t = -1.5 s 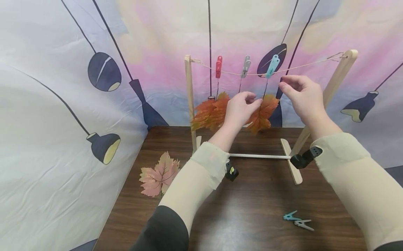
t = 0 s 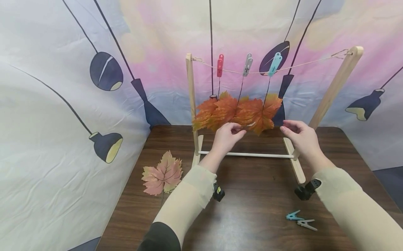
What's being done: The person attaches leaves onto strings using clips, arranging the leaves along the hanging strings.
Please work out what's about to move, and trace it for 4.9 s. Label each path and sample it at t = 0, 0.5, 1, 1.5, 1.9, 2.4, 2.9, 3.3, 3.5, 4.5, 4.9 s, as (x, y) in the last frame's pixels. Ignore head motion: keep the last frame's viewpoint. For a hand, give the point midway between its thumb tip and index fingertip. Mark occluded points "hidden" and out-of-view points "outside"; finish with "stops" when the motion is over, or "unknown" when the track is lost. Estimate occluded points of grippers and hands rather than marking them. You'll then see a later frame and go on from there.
light blue clothespin: (293, 216) (293, 216) (293, 216) (293, 216) (293, 216) (293, 216) (293, 216) (293, 216) (293, 216) (291, 212) (289, 206)
left hand: (239, 130) (226, 136) (212, 143) (203, 148) (193, 151) (183, 162) (170, 172) (163, 180) (160, 185) (159, 198) (156, 197)
right hand: (278, 125) (282, 140) (284, 152) (288, 162) (288, 169) (289, 179) (290, 184) (291, 189) (290, 194) (290, 212) (288, 207)

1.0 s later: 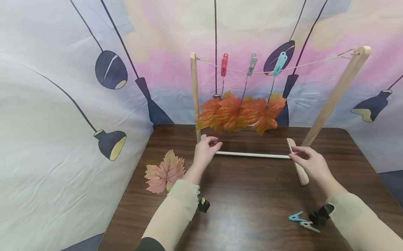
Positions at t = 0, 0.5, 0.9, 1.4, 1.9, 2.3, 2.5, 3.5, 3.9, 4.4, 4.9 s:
light blue clothespin: (296, 218) (296, 218) (296, 218) (296, 218) (296, 218) (296, 218) (296, 218) (294, 213) (292, 207) stops
left hand: (215, 142) (205, 147) (196, 150) (185, 161) (173, 171) (166, 179) (163, 183) (161, 196) (159, 195) (161, 195) (163, 188)
right hand: (287, 152) (291, 163) (292, 170) (293, 180) (293, 185) (294, 190) (293, 194) (293, 213) (291, 208) stops

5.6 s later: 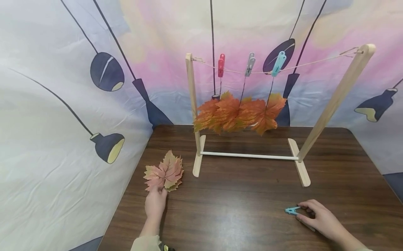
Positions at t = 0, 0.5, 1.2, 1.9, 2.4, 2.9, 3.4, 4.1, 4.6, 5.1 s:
light blue clothespin: (292, 211) (293, 211) (293, 211) (293, 211) (293, 210) (293, 209) (292, 209) (292, 208) (293, 202) (299, 180)
orange maple leaf: (164, 172) (163, 171) (170, 169) (175, 162) (182, 156) (183, 161) (200, 168) (215, 168) (227, 165) (241, 168)
left hand: (158, 191) (154, 189) (150, 185) (156, 170) (159, 160) (165, 156) (180, 150) (205, 144) (225, 137) (240, 130)
right hand: (292, 212) (292, 212) (293, 212) (293, 211) (296, 210) (297, 208) (294, 209) (293, 210) (294, 201) (298, 179)

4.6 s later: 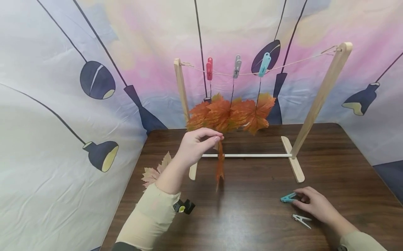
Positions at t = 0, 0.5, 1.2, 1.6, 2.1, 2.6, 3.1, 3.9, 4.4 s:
light blue clothespin: (288, 199) (293, 176) (286, 163) (275, 166) (277, 159) (284, 147) (301, 116) (305, 78) (304, 62)
orange maple leaf: (220, 166) (234, 167) (253, 165) (257, 161) (260, 155) (265, 150) (267, 141) (275, 130) (278, 121)
left hand: (216, 138) (231, 131) (253, 132) (257, 132) (261, 133) (264, 125) (268, 116) (277, 99) (281, 89)
right hand: (289, 198) (291, 176) (287, 160) (276, 163) (277, 157) (287, 144) (303, 110) (304, 68) (303, 50)

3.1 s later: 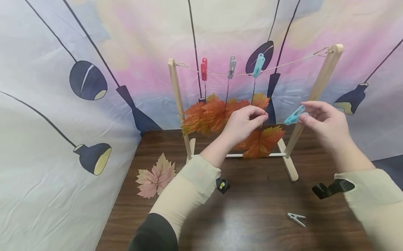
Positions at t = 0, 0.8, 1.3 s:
light blue clothespin: (295, 116) (299, 78) (297, 63)
orange maple leaf: (262, 141) (270, 130) (272, 121)
left hand: (263, 117) (271, 100) (275, 89)
right hand: (296, 110) (297, 69) (296, 51)

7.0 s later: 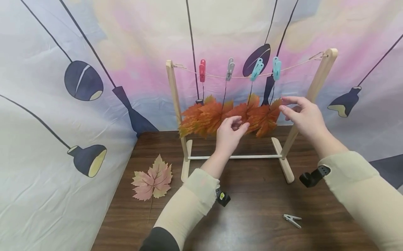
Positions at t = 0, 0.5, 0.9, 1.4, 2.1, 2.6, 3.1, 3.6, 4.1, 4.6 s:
left hand: (241, 121) (232, 128) (220, 135) (200, 145) (170, 167) (158, 175) (154, 187) (144, 200) (152, 201) (159, 200)
right hand: (277, 102) (276, 115) (277, 126) (284, 135) (294, 151) (291, 167) (284, 198) (290, 210) (290, 220) (288, 216)

